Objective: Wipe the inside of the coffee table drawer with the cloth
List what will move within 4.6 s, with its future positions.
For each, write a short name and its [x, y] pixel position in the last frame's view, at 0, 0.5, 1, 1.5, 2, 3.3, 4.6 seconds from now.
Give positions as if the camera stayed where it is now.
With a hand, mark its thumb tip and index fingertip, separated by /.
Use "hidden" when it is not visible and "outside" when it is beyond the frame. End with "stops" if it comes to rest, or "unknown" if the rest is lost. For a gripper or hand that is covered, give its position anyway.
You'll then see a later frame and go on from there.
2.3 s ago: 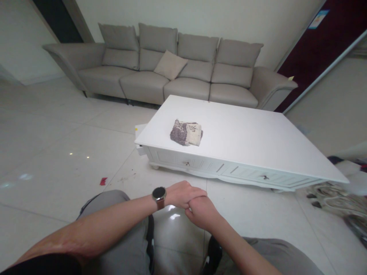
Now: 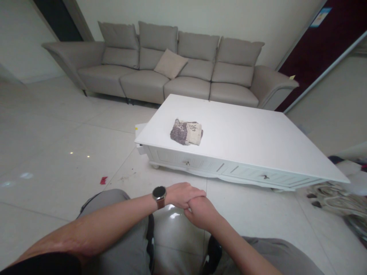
left hand: [192, 206]/[203, 200] [192, 206]/[203, 200] [192, 206]/[203, 200] [192, 208]/[204, 199] [191, 202]/[203, 193] [188, 183]/[191, 170] [191, 167]/[191, 170]
right hand: [188, 208]/[183, 203] [187, 209]/[183, 205] [188, 208]/[183, 204] [187, 208]/[183, 203] [194, 211]/[190, 203] [201, 198]/[199, 192] [207, 175]/[208, 178]

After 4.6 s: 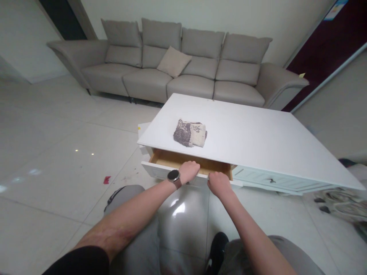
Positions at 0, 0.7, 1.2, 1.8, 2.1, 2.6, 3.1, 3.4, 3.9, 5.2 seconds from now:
white-fronted wooden drawer: [190, 170] [190, 175] [190, 176] [190, 176] [189, 177] [189, 179] [189, 180] [188, 182] [186, 186] [186, 194]
left hand: [195, 170]/[194, 173] [195, 187]/[194, 183] [195, 191]/[194, 185] [192, 184]/[194, 185] [193, 184]/[194, 185] [194, 187]/[194, 188] [193, 194]/[193, 194] [191, 200]/[192, 198] [190, 206]/[191, 205] [188, 152]/[189, 134]
right hand: [212, 179]/[212, 181] [211, 185]/[210, 183] [210, 188]/[209, 184] [211, 186]/[210, 184] [212, 185]/[210, 185] unknown

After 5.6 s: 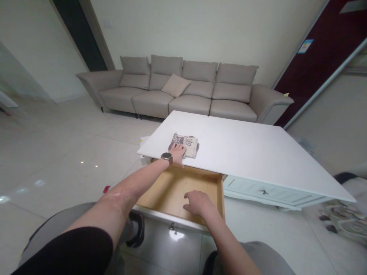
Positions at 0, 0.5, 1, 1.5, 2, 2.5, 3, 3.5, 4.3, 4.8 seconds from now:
brown and cream patterned cloth: [185, 146] [180, 156] [179, 181] [180, 177] [174, 178] [177, 177] [175, 180] [175, 182] stops
left hand: [183, 165]/[185, 150] [175, 161]/[178, 157] [173, 178]/[177, 178] [171, 172]/[170, 156] [166, 169]/[165, 173] [173, 172]/[171, 179] [178, 182]/[173, 172] [174, 176]/[178, 167] [173, 175]/[178, 173] [176, 180]/[179, 169]
right hand: [185, 207]/[185, 200] [187, 191]/[188, 181] [191, 180]/[189, 174] [184, 174]/[189, 168] [178, 176]/[182, 170] [179, 175]/[183, 171] [180, 180]/[180, 170] [176, 181]/[181, 170] [184, 173]/[188, 167] [186, 173]/[189, 167]

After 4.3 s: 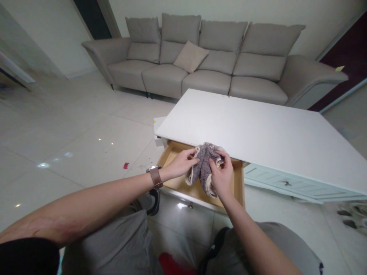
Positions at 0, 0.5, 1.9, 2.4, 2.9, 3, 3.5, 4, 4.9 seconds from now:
brown and cream patterned cloth: [205, 167] [202, 168] [202, 164] [198, 169] [197, 170] [196, 170] [196, 170] [200, 178] [194, 176]
left hand: [200, 160]/[204, 159] [204, 165]/[205, 154] [194, 154]/[197, 155] [199, 164]/[205, 159] [194, 163]/[200, 158] [193, 163]/[198, 157] [195, 164]/[201, 157] [202, 172]/[209, 164] [186, 161]/[191, 153]
right hand: [212, 159]/[215, 153] [215, 159]/[216, 153] [215, 163]/[211, 161] [202, 167]/[194, 161] [203, 173]/[200, 166] [200, 175]/[196, 169] [200, 169]/[202, 172] [200, 166]/[202, 169] [198, 177]/[201, 164]

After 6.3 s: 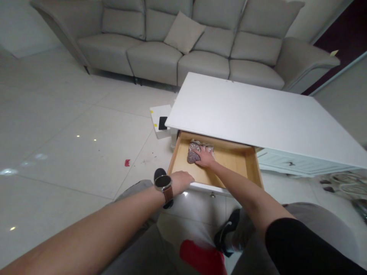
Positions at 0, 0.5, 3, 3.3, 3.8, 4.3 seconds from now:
brown and cream patterned cloth: [199, 151] [210, 152] hidden [238, 151] [194, 153] [223, 154]
right hand: [195, 162]/[192, 149] [207, 160]/[204, 150] unknown

